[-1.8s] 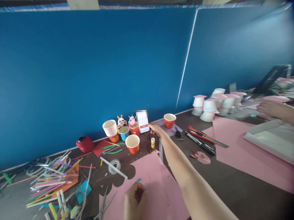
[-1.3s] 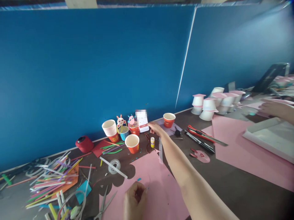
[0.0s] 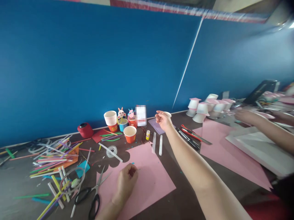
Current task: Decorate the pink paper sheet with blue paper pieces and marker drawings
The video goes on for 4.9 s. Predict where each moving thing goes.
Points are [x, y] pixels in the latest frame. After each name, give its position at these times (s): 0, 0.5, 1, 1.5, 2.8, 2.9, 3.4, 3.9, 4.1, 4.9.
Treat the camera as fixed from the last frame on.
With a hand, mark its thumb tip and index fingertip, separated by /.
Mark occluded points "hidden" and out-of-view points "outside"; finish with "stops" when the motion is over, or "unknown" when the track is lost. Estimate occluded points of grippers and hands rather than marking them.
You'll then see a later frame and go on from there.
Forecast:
left hand: [136, 171]/[136, 174] [135, 169]/[134, 171] [130, 164]/[130, 166] [132, 165]/[133, 169] [132, 166]/[132, 169] [132, 165]/[132, 169] [135, 169]/[135, 171] stops
right hand: [158, 114]/[157, 112] [145, 157]/[142, 154] [136, 161]/[132, 158] [134, 164]/[135, 166] [136, 165]/[132, 168] [136, 163]/[135, 165] [135, 165]/[136, 168] stops

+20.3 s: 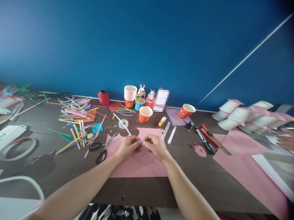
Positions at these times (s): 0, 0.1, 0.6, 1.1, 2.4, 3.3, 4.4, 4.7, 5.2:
small blue paper piece: [142, 142] [143, 142] [142, 141] [142, 141] [148, 137] [144, 140] [141, 141] stops
left hand: [143, 140]/[142, 144] [143, 140]/[142, 143] [140, 142]/[143, 143] [140, 143]/[143, 142] [120, 122]/[118, 128] [142, 142]/[144, 137] [141, 141]/[140, 143] [140, 141]/[140, 142] [139, 141]/[139, 141]
right hand: [143, 142]/[144, 144] [143, 142]/[145, 144] [143, 140]/[145, 143] [142, 141]/[143, 144] [150, 136]/[152, 139] [145, 140]/[146, 141] [143, 142]/[141, 141] [143, 142]/[141, 141] [146, 142]/[141, 142]

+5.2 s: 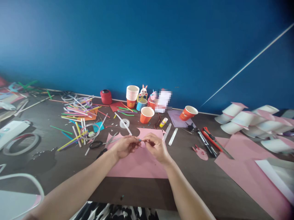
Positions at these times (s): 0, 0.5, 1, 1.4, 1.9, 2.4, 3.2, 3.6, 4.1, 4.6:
small blue paper piece: [141, 141] [140, 140] [140, 140] [141, 140] [146, 137] [142, 139] [147, 141] stops
right hand: [147, 142]/[142, 142] [146, 141]/[145, 139] [143, 142]/[142, 141] [144, 140]/[143, 139] [148, 137]/[148, 139] [144, 139]/[145, 141] [148, 140]/[152, 144] stops

